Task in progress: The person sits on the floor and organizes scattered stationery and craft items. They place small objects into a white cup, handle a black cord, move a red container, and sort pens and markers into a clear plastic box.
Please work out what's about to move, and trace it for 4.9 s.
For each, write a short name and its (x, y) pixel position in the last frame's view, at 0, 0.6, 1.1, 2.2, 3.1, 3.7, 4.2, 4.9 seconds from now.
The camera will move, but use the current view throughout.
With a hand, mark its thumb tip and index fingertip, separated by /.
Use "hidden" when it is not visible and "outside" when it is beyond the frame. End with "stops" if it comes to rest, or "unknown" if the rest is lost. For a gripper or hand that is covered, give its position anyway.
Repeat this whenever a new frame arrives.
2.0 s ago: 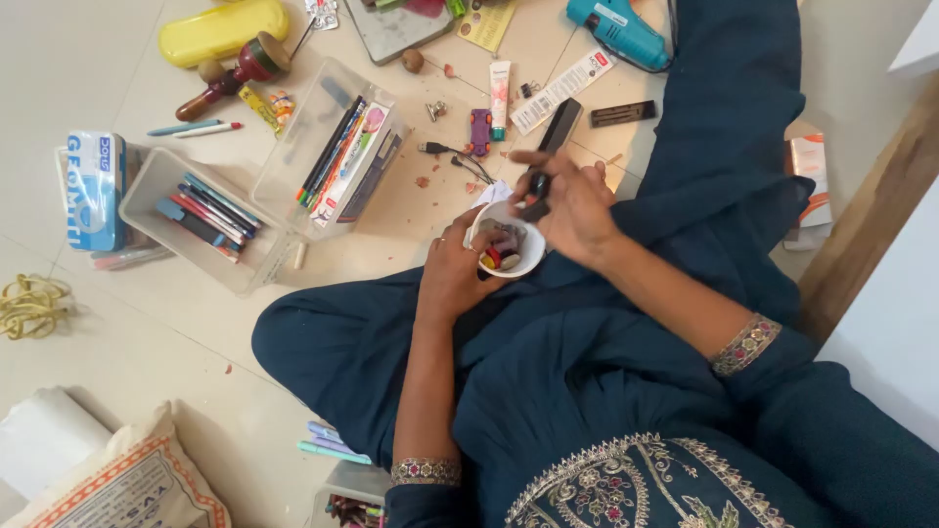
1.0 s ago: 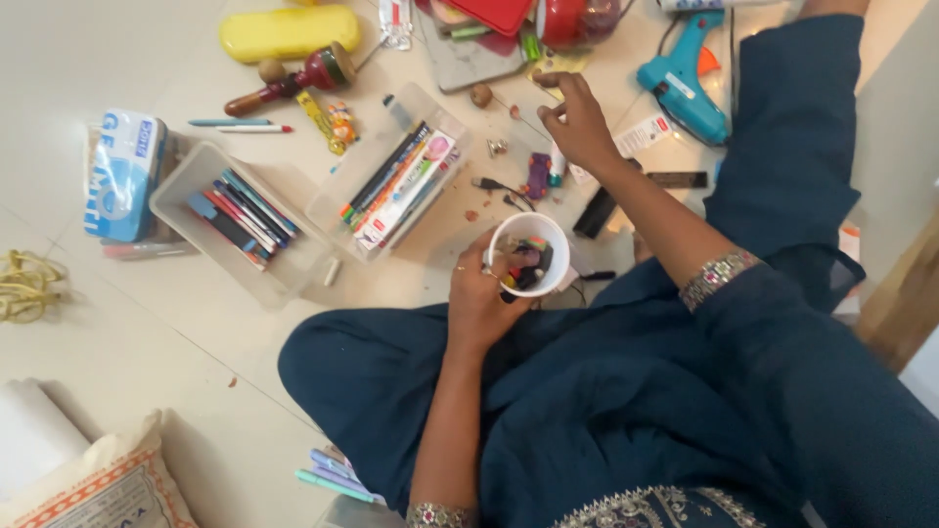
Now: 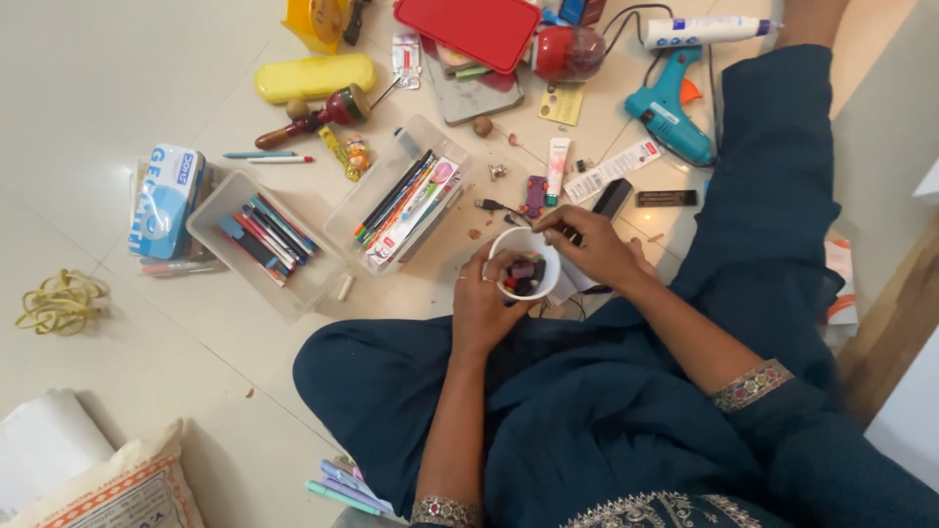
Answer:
white plastic cup: (522, 264) (511, 252) (515, 254) (507, 250) (502, 260) (486, 272) (349, 221) (365, 222)
small green sharpener: (544, 152) (572, 215) (531, 211) (358, 293) stops
red jar container: (566, 53) (566, 53) (566, 53) (602, 88) (612, 120) stops
folded white paper: (569, 282) (569, 282) (569, 282) (569, 282) (562, 294) (551, 309) (552, 305) (550, 296)
left hand: (539, 296)/(516, 255) (531, 282)/(502, 244) (532, 287)/(501, 242) (528, 287)/(489, 236) (521, 284)/(497, 246) (518, 302)/(478, 265) (401, 245)/(327, 215) (413, 251)/(359, 223)
right hand: (548, 233)/(541, 225) (573, 212)/(572, 195) (536, 226)/(526, 197) (597, 118)/(600, 56) (545, 286)/(542, 239) (540, 278)/(532, 254) (541, 282)/(529, 263) (540, 288)/(527, 268)

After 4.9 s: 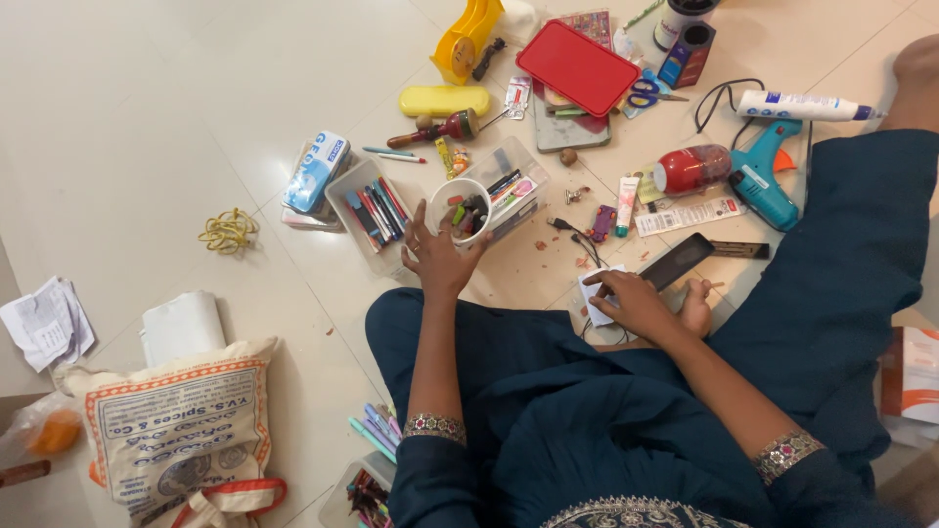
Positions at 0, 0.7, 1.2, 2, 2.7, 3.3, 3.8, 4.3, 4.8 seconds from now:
clear plastic box of pencils: (499, 191) (499, 191) (499, 191) (499, 191) (499, 191) (499, 191) (486, 195) (475, 190) (471, 191)
left hand: (492, 240)/(456, 210) (490, 199)/(459, 173) (490, 201)/(459, 182) (489, 199)/(456, 191) (481, 196)/(457, 184) (462, 229)/(456, 209) (455, 236)/(455, 233) stops

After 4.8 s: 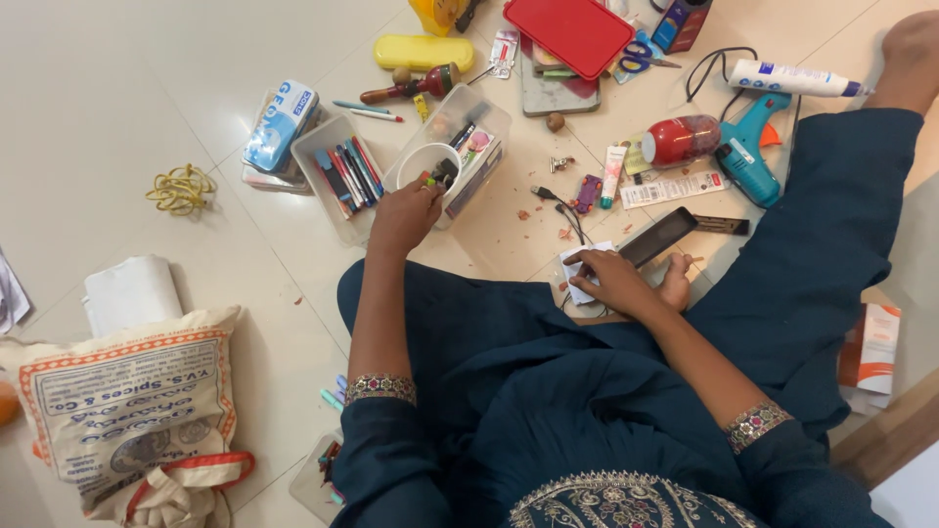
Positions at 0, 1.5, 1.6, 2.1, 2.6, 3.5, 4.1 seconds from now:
clear plastic box of pencils: (453, 153) (465, 186) (466, 190) stops
black USB cord: (566, 213) (566, 213) (566, 213) (572, 218) (596, 230) (585, 239) (546, 243)
folded white paper: (582, 271) (588, 262) (590, 261) (571, 238) stops
left hand: (439, 198)/(439, 193) (435, 247)/(447, 221) (447, 252)/(449, 223) (578, 290)/(584, 280) (564, 281)/(569, 272) (558, 269)/(562, 267) (482, 259)/(493, 265)
right hand: (574, 281)/(568, 263) (575, 278)/(572, 261) (576, 277)/(571, 259) (581, 233)/(592, 219) (599, 212)/(610, 204) (619, 211)/(607, 196) (615, 219)/(622, 214)

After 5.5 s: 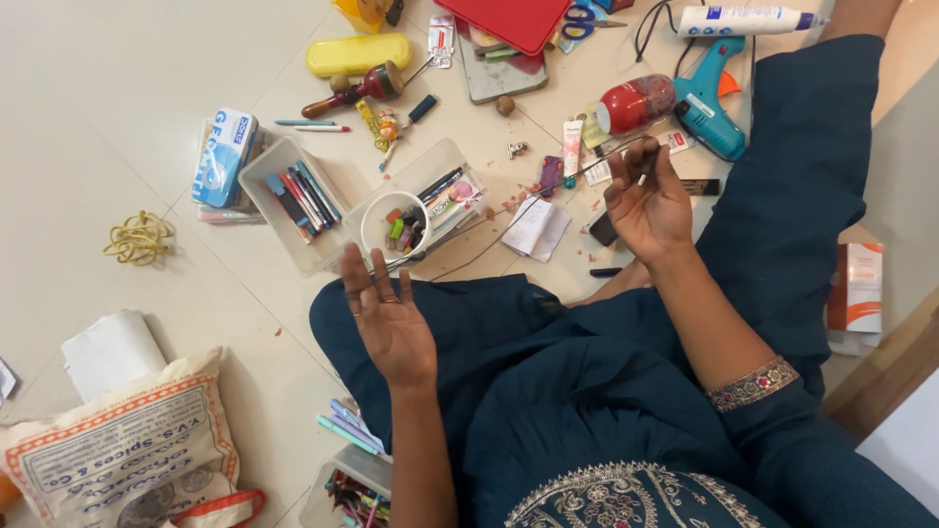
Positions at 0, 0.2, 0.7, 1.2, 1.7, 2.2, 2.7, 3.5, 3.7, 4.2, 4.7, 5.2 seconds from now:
black USB cord: (506, 223) (505, 215) (503, 218) (506, 230) (506, 243) (542, 242) (519, 264) (504, 260) (510, 271) (535, 273) (527, 262) (568, 229)
left hand: (364, 294)/(345, 258) (366, 290)/(358, 256) (402, 286)/(367, 251) (434, 282)/(392, 257) (427, 280)/(412, 258) (465, 305)/(454, 269) (476, 293)/(470, 268) (497, 293)/(491, 289) (476, 291)/(472, 282) (454, 298)/(405, 260) (453, 304)/(408, 289) (417, 298)/(395, 280)
right hand: (668, 151)/(656, 147) (678, 148)/(661, 147) (688, 144)/(674, 145) (679, 144)/(664, 148) (619, 182)/(613, 171) (697, 147)/(701, 126) (579, 206)/(572, 199) (520, 276)/(508, 274) (562, 225)/(544, 203) (604, 188)/(603, 157) (619, 175)/(616, 171) (741, 146)/(726, 143)

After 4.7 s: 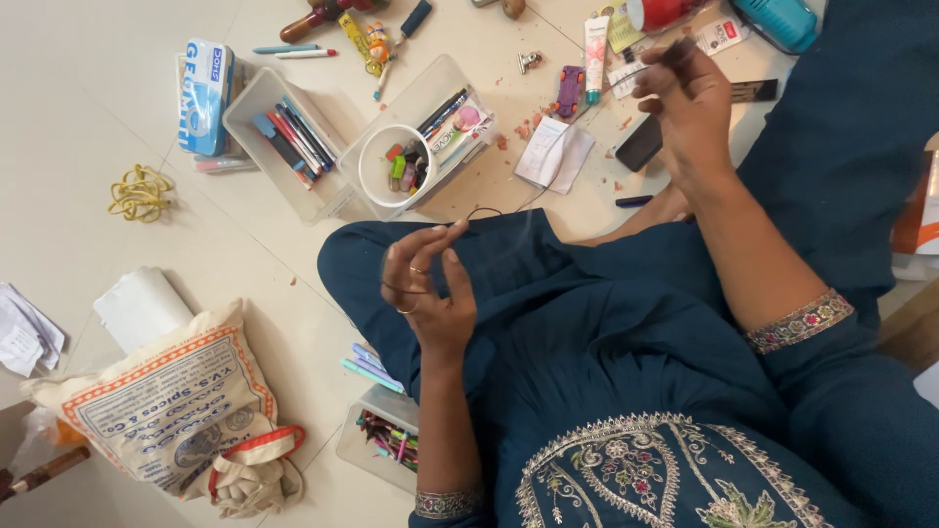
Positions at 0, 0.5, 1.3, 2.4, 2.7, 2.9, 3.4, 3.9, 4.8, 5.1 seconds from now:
black USB cord: (538, 194) (588, 147) (615, 174) (620, 144) (620, 144) (581, 149) (557, 144) (433, 178) (421, 223) (363, 271)
left hand: (455, 250)/(397, 245) (417, 245)/(388, 228) (468, 284)/(428, 293) (421, 262)/(413, 259) (420, 272)/(419, 260) (399, 272)/(394, 259) (390, 265)/(384, 271) (204, 323)/(219, 318) (226, 367)/(241, 350) (166, 349)/(185, 324)
right hand: (654, 68)/(650, 62) (825, 6)/(804, 4) (876, 6)/(855, 12) (888, 2)/(869, 13) (870, 9)/(856, 15) (871, 5)/(843, 10) (791, 18)/outside (677, 63)/(670, 66) (603, 157)/(592, 143) (612, 225)/(597, 239)

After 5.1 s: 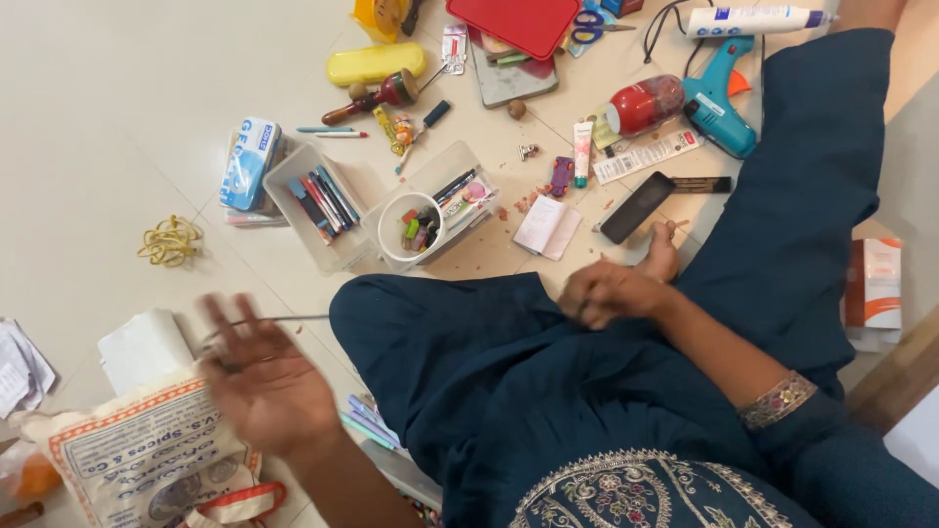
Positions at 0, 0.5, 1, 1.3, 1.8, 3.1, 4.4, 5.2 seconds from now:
black USB cord: (381, 315) (584, 261) (473, 281) (489, 281) (567, 273) (565, 315) (560, 323) (556, 332)
left hand: (205, 366)/(227, 343) (534, 322)/(540, 324) (363, 303)/(371, 294) (365, 302)/(381, 299) (546, 317)/(542, 318) (563, 326)/(560, 309) (553, 332)/(553, 317) (539, 343)/(538, 327)
right hand: (595, 295)/(583, 308) (745, 144)/(731, 139) (557, 283)/(560, 300) (646, 278)/(619, 286) (603, 221)/(597, 209) (570, 327)/(569, 319) (572, 324)/(571, 311) (567, 342)/(560, 328)

